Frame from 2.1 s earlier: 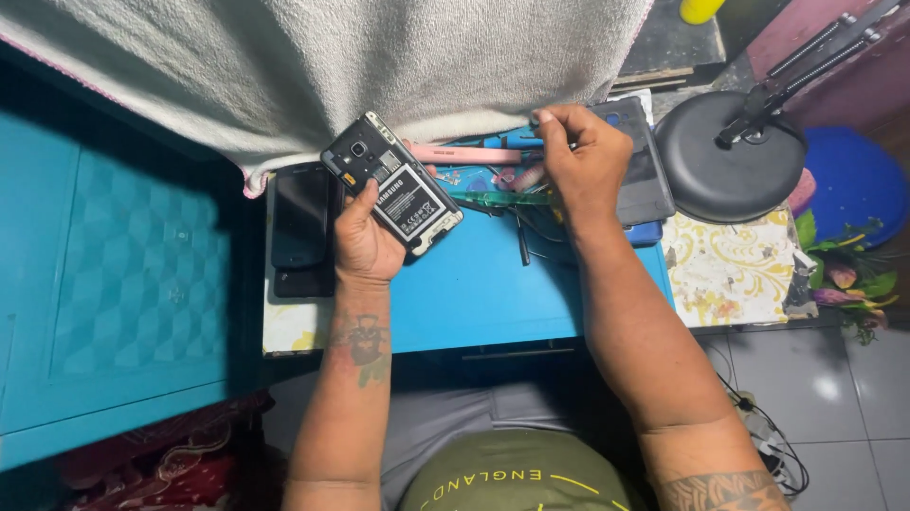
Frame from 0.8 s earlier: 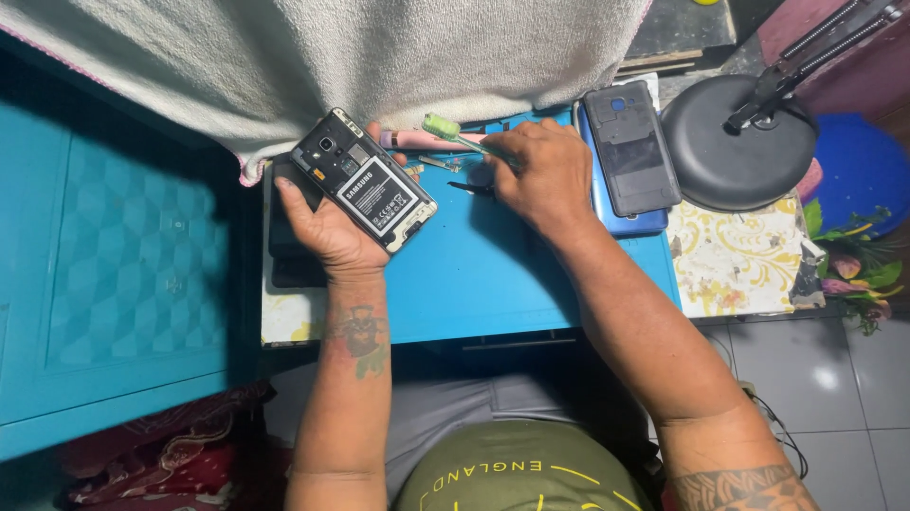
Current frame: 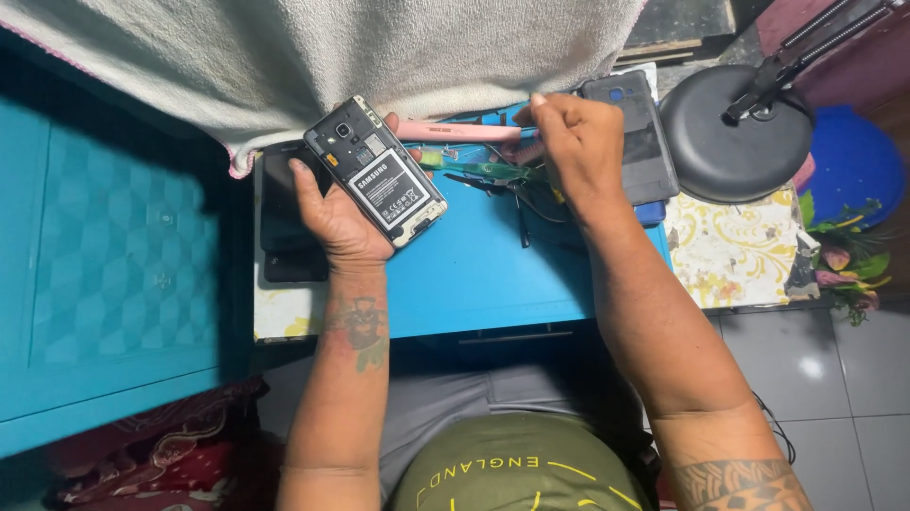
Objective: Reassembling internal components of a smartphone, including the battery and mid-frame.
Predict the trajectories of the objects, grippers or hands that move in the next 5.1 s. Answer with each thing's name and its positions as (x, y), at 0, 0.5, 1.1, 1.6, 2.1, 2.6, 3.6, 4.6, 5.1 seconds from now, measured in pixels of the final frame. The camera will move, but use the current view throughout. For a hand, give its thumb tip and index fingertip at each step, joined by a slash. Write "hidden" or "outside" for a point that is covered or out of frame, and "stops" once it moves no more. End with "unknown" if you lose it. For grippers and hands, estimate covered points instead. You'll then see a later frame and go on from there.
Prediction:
left hand: (294, 163)/(370, 113) (299, 160)/(356, 118) (303, 156)/(363, 116) (305, 156)/(363, 116) (301, 159)/(361, 117) (305, 158)/(367, 116) stops
right hand: (537, 97)/(515, 124) (553, 138)/(523, 138) (527, 154)/(506, 162) (513, 165)/(503, 165) (524, 167)/(504, 179) (536, 148)/(509, 135) (544, 136)/(512, 120) (548, 198)/(549, 184) (542, 189)/(541, 184)

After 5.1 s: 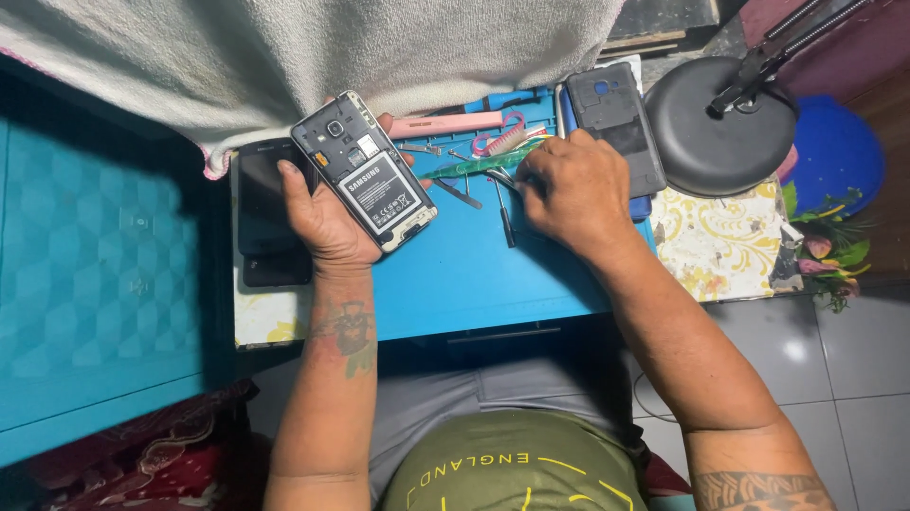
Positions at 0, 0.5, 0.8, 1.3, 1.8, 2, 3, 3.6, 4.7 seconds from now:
thin metal pry tool: (458, 193) (458, 193) (458, 193) (458, 193) (458, 193) (458, 193) (458, 193) (481, 192) (399, 208)
small black screwdriver: (505, 221) (505, 221) (497, 222) (502, 231) (502, 231) (499, 229) (487, 221) hidden (557, 245)
left hand: (288, 159)/(352, 109) (288, 159)/(347, 110) (280, 161)/(342, 110) (275, 164)/(345, 111) (276, 166)/(341, 112) (279, 164)/(343, 112) (284, 164)/(343, 110) (281, 157)/(342, 105) (379, 165)/(372, 109)
right hand: (528, 185)/(527, 180) (510, 196)/(511, 185) (506, 202)/(506, 196) (533, 181)/(512, 178) (517, 183)/(518, 177) (492, 220)/(508, 211) (500, 232)/(506, 217) (495, 201)/(505, 206) (409, 210)/(405, 209)

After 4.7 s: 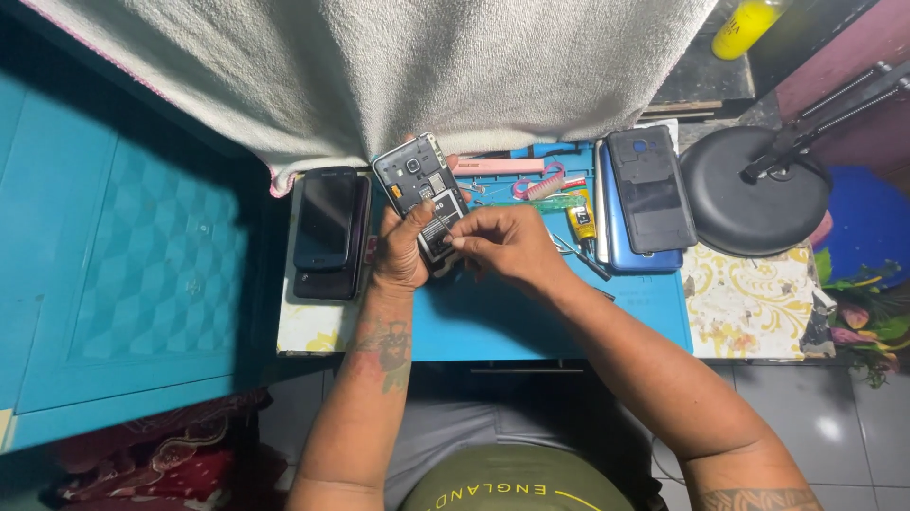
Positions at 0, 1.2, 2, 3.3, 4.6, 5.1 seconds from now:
Samsung smartphone with open back: (422, 203) (403, 201) (409, 203) (415, 200) (398, 202) (399, 200)
Samsung battery: (438, 224) (416, 223) (423, 226) (429, 224) (419, 220) (421, 216)
left hand: (434, 200)/(432, 152) (368, 185)/(396, 148) (390, 198)/(413, 156) (408, 198)/(426, 154) (365, 188)/(411, 165) (404, 205)/(427, 164)
right hand: (454, 243)/(450, 242) (465, 248)/(471, 249) stops

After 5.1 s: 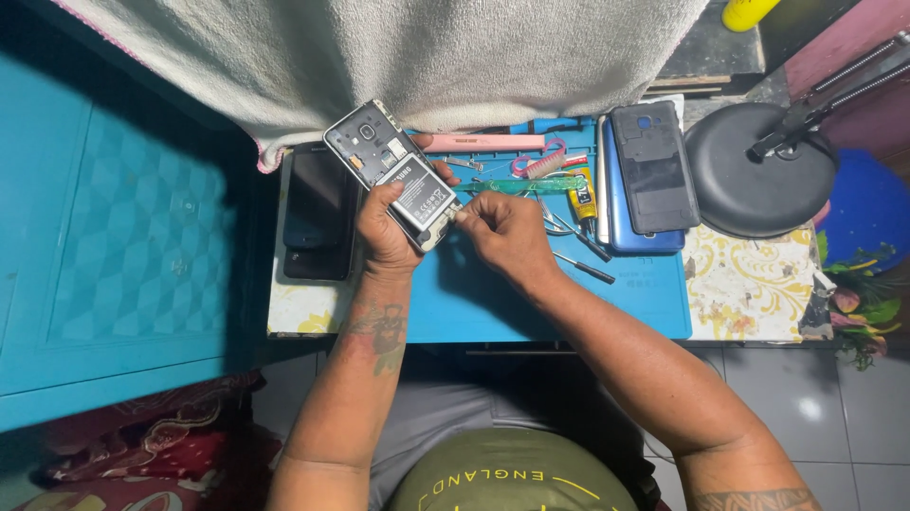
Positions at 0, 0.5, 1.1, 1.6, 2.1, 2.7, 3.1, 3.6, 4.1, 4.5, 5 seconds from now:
Samsung smartphone with open back: (394, 176) (399, 176) (405, 174) (407, 173) (407, 172) (407, 175) (414, 178) (439, 188) (430, 184) (440, 186) (444, 188)
Samsung battery: (417, 193) (420, 190) (426, 191) (428, 187) (434, 187) (452, 195) (490, 154) (489, 163) (482, 176) stops
left hand: (399, 181)/(422, 138) (384, 174)/(420, 130) (366, 159)/(428, 129) (376, 163)/(437, 137) (374, 159)/(444, 130) (379, 159)/(438, 126) (408, 159)/(451, 125) (421, 165)/(446, 147) (417, 160)/(446, 151) (422, 167)/(444, 156) (426, 168)/(445, 159)
right hand: (461, 211)/(466, 229) (457, 209)/(462, 228) (455, 208)/(457, 224) (456, 205)/(452, 216) (460, 198)/(454, 205) (481, 200)/(479, 208) (519, 172)/(509, 178) (495, 179)/(488, 185) (543, 163)/(542, 123) (556, 154)/(538, 128) (558, 159)/(530, 139)

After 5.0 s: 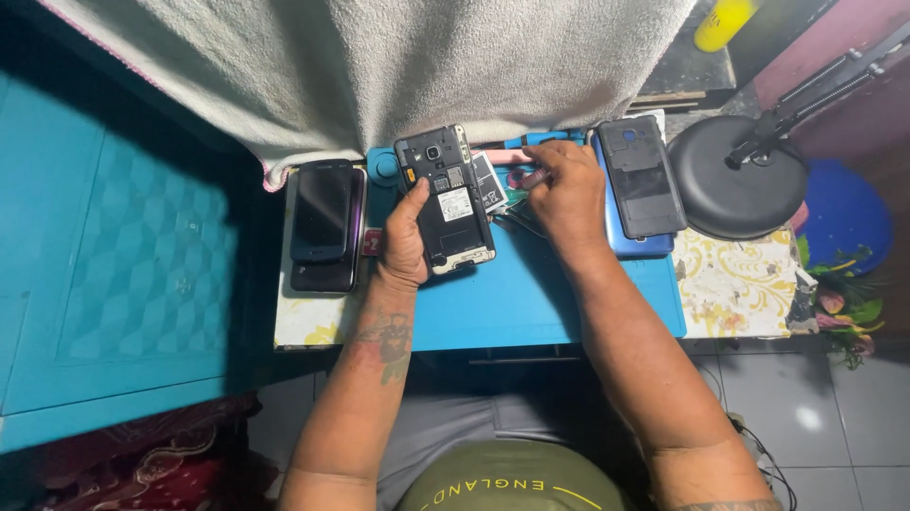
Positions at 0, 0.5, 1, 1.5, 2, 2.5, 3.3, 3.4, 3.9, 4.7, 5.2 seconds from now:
Samsung smartphone with open back: (445, 199) (446, 200) (450, 203) (439, 195) (439, 201) (437, 200) (430, 196) (431, 195) (438, 197) (457, 199) (466, 204)
Samsung battery: (486, 186) (486, 186) (495, 189) (524, 174) (545, 173) (546, 173) (539, 176) (540, 175) (545, 167) stops
left hand: (427, 181)/(445, 172) (430, 185)/(445, 176) (432, 182)/(450, 171) (423, 173)/(463, 156) (388, 174)/(454, 161) (401, 175)/(451, 161) (389, 175)/(441, 152) (391, 175)/(442, 153) (397, 173)/(453, 152) (424, 167)/(455, 149) (436, 184)/(422, 128)
right hand: (551, 170)/(523, 152) (556, 172)/(530, 156) (503, 185)/(497, 147) (549, 170)/(549, 126) (570, 163)/(561, 132) (571, 161)/(563, 136) (568, 159)/(560, 147) (566, 158)/(561, 146) (510, 176)/(500, 151) (484, 202)/(488, 143) (491, 202)/(493, 145)

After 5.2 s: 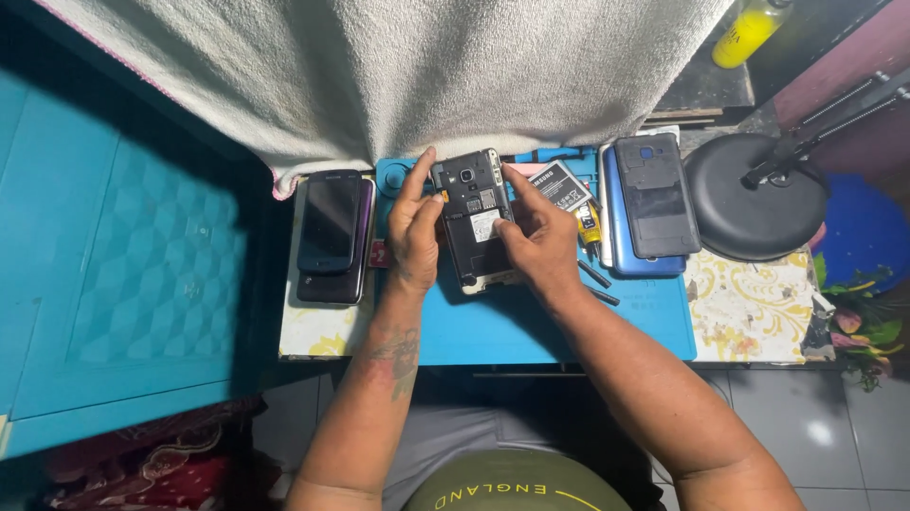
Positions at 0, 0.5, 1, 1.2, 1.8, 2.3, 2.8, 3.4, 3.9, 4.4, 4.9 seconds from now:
left hand: (447, 199)/(434, 143) (449, 199)/(444, 154) (443, 207)/(444, 164) (447, 213)/(447, 168) (443, 213)/(445, 175) (441, 214)/(445, 179) (439, 214)/(442, 181) (440, 215)/(446, 184) (435, 214)/(444, 182) (426, 207)/(443, 156) (431, 205)/(438, 155)
right hand: (502, 219)/(506, 162) (503, 219)/(501, 161) (510, 225)/(502, 172) (510, 226)/(500, 174) (508, 229)/(498, 177) (509, 230)/(497, 177) (507, 230)/(492, 178) (507, 232)/(490, 179) (508, 230)/(491, 177) (507, 220)/(501, 159) (500, 214)/(501, 158)

